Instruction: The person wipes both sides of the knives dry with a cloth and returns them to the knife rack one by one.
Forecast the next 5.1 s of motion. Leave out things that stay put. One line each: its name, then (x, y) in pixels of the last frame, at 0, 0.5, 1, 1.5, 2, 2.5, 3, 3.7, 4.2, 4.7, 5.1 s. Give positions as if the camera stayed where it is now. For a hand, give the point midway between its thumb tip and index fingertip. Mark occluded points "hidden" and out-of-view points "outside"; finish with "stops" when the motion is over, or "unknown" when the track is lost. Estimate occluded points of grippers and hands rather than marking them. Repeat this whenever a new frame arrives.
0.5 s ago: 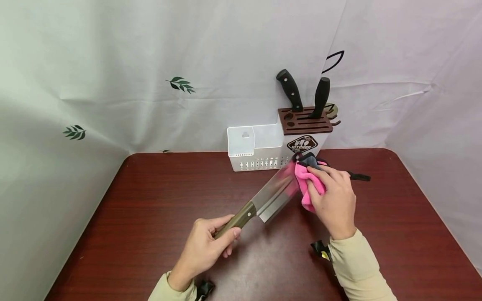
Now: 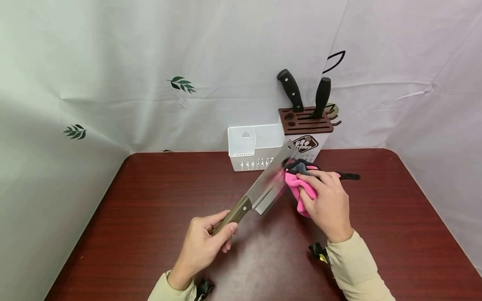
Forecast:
cleaver with wooden handle: (258, 194) (255, 192) (255, 191) (257, 192) (260, 195) (263, 199) (264, 202) (266, 204) (266, 202) (259, 194) (255, 188)
pink and gray cloth: (301, 183) (292, 191) (282, 203) (274, 209) (276, 203) (283, 195) (291, 189) (304, 182) (310, 180) (302, 184) (293, 191)
left hand: (233, 228) (233, 226) (234, 224) (237, 223) (241, 227) (242, 229) (242, 230) (243, 233) (242, 231) (237, 224) (232, 220)
right hand: (299, 181) (285, 195) (274, 210) (264, 219) (264, 207) (272, 195) (284, 187) (300, 175) (308, 171) (297, 178) (286, 187)

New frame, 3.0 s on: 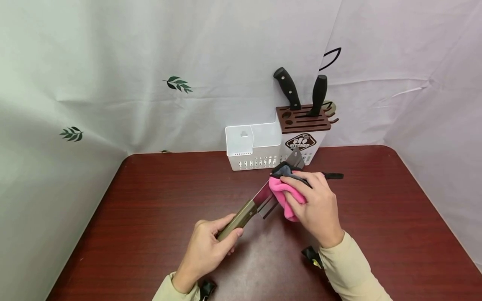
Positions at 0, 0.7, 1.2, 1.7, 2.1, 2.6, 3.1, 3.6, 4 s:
cleaver with wooden handle: (262, 201) (264, 203) (263, 201) (257, 193) (253, 187) (249, 182) (238, 176) (235, 135) (249, 101)
pink and gray cloth: (288, 187) (301, 180) (308, 178) (300, 182) (292, 190) (294, 197) (332, 187) (348, 179) (349, 180)
left hand: (240, 229) (241, 233) (240, 231) (235, 224) (230, 220) (220, 211) (200, 189) (193, 130) (214, 83)
right hand: (281, 185) (298, 174) (305, 169) (295, 176) (284, 186) (291, 192) (330, 182) (349, 171) (348, 172)

